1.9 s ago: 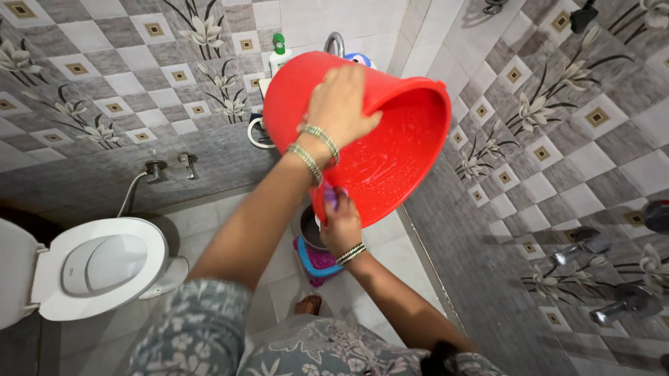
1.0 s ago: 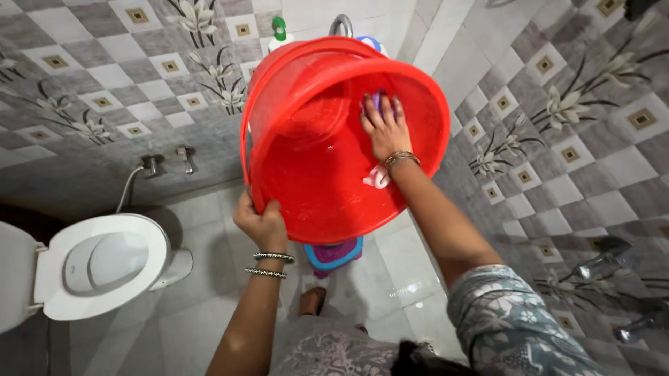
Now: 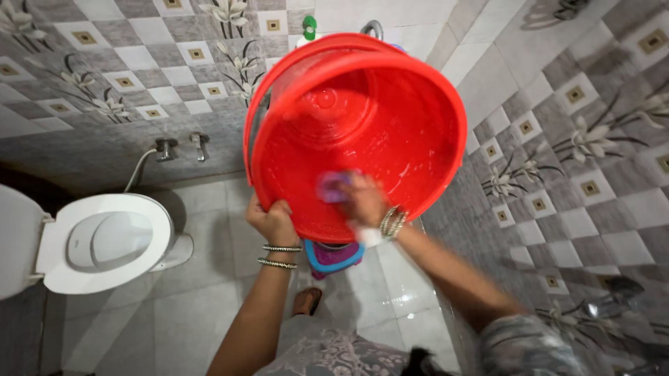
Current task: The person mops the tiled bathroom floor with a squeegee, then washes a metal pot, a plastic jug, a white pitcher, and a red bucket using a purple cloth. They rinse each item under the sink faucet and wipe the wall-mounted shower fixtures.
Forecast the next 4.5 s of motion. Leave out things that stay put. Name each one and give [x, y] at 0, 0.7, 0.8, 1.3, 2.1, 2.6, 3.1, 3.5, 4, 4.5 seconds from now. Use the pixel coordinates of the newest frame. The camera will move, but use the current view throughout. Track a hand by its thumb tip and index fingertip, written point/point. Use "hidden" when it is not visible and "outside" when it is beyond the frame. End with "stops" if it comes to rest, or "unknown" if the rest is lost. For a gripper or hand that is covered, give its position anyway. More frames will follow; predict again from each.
red plastic bucket: [353, 138] [362, 159] [352, 159] [330, 148] [357, 143] [359, 160] [372, 132] [365, 145] [349, 122] [369, 130]
purple scrubbing cloth with white loop: [334, 187] [502, 105] [454, 91] [351, 210] [279, 91] [346, 86] [325, 75] [398, 80] [436, 74] [424, 73]
left hand: [284, 204]/[281, 195] [290, 188]/[286, 183] [283, 176]/[277, 173] [291, 122]/[272, 118] [311, 176]/[299, 142] [302, 119]/[304, 104] [314, 184]/[321, 161] [297, 108]/[314, 105] [310, 158]/[317, 129] [316, 127]/[321, 118]
right hand: [346, 206]/[334, 185] [507, 131]/[520, 93] [458, 116]/[456, 78] [339, 217]/[364, 200] [284, 107]/[283, 87] [332, 93]/[334, 71] [322, 93]/[326, 70] [389, 89]/[401, 72] [417, 66]/[437, 50] [417, 71]/[431, 55]

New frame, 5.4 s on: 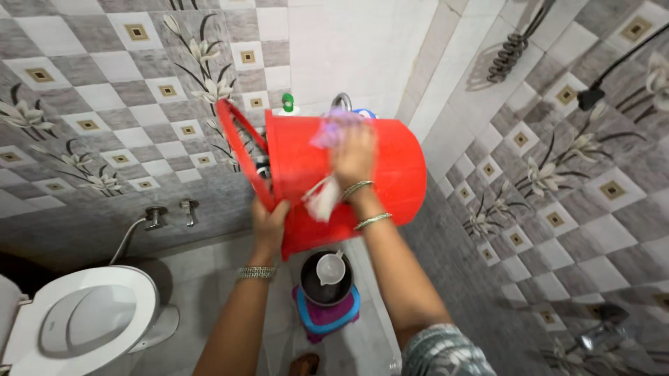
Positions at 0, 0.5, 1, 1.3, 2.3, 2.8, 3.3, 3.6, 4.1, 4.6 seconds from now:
red plastic bucket: [340, 183] [321, 178] [337, 168] [332, 187] [339, 167] [378, 243] [436, 319] [431, 341] [407, 318] [411, 301]
purple scrubbing cloth with white loop: [336, 128] [325, 139] [293, 134] [384, 124] [453, 235] [604, 218] [592, 234] [508, 265] outside outside
left hand: [287, 202]/[286, 187] [259, 164]/[261, 160] [283, 222]/[268, 194] [271, 248]/[267, 232] [312, 228]/[307, 210] [448, 233]/[426, 234] [441, 285]/[428, 283] [476, 323]/[452, 315] [459, 313]/[454, 320] [438, 281]/[436, 286]
right hand: [336, 145]/[337, 128] [312, 157]/[307, 146] [288, 158]/[286, 141] [368, 122]/[372, 108] [461, 234]/[469, 230] [540, 238]/[643, 207] [596, 241]/[591, 233] [521, 277]/[531, 274] outside outside

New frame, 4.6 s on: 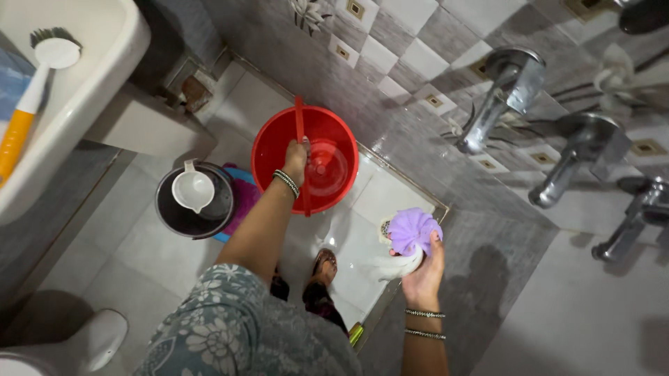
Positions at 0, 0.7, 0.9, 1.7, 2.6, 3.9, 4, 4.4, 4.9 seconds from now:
red plastic bucket: [306, 160] [324, 158] stops
purple scrubbing cloth with white loop: [413, 231] [412, 211] [383, 202] [108, 120] [73, 46] outside outside outside outside
clear plastic jar with yellow lid: [13, 89] [13, 89] [13, 89] [13, 89] [7, 5] outside stops
left hand: [306, 135]/[308, 143] [289, 161]/[292, 165] [244, 180]/[251, 179] outside outside outside outside outside outside
right hand: [438, 232]/[420, 217] [428, 223]/[419, 205] [399, 206]/[394, 189] [72, 68]/[78, 65] [67, 23]/[78, 27] outside outside outside outside

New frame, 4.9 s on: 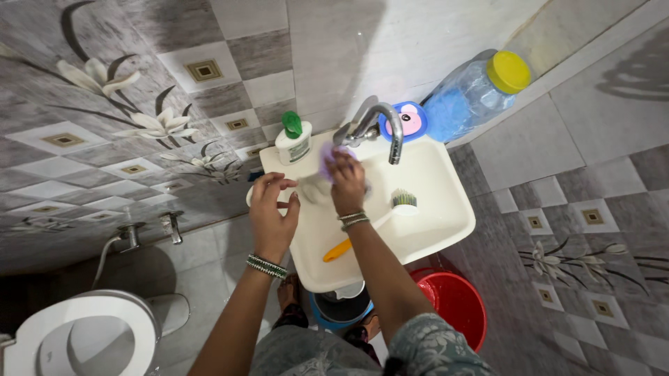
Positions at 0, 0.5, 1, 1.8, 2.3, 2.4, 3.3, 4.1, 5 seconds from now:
purple scrubbing cloth with white loop: [334, 160] [365, 128] [359, 154] outside outside outside outside outside outside
left hand: [294, 194]/[294, 183] [305, 193]/[307, 182] [322, 199]/[323, 188] [524, 339]/[534, 332] outside outside outside outside outside
right hand: [343, 158]/[331, 136] [357, 165]/[360, 139] [352, 163]/[351, 141] outside outside outside outside outside outside

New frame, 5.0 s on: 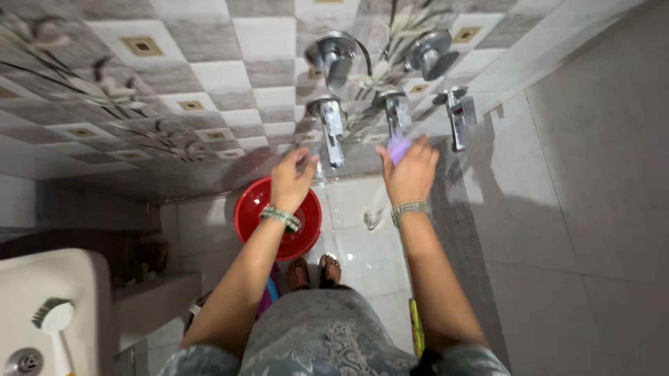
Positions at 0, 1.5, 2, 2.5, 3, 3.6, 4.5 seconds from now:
purple scrubbing cloth with white loop: [398, 149] [412, 92] [469, 94] [470, 134] [466, 135] [453, 125] [479, 102]
left hand: [317, 155]/[306, 146] [349, 147]/[324, 139] [347, 146]/[322, 135] [343, 145]/[323, 132] [339, 142]/[319, 131] [341, 139]/[320, 131] [341, 144]/[330, 147]
right hand: [376, 145]/[421, 133] [413, 105]/[427, 83] [469, 104]/[490, 85] [459, 157]/[475, 130] [461, 153]/[473, 124] [448, 145]/[471, 118] [473, 110]/[485, 103]

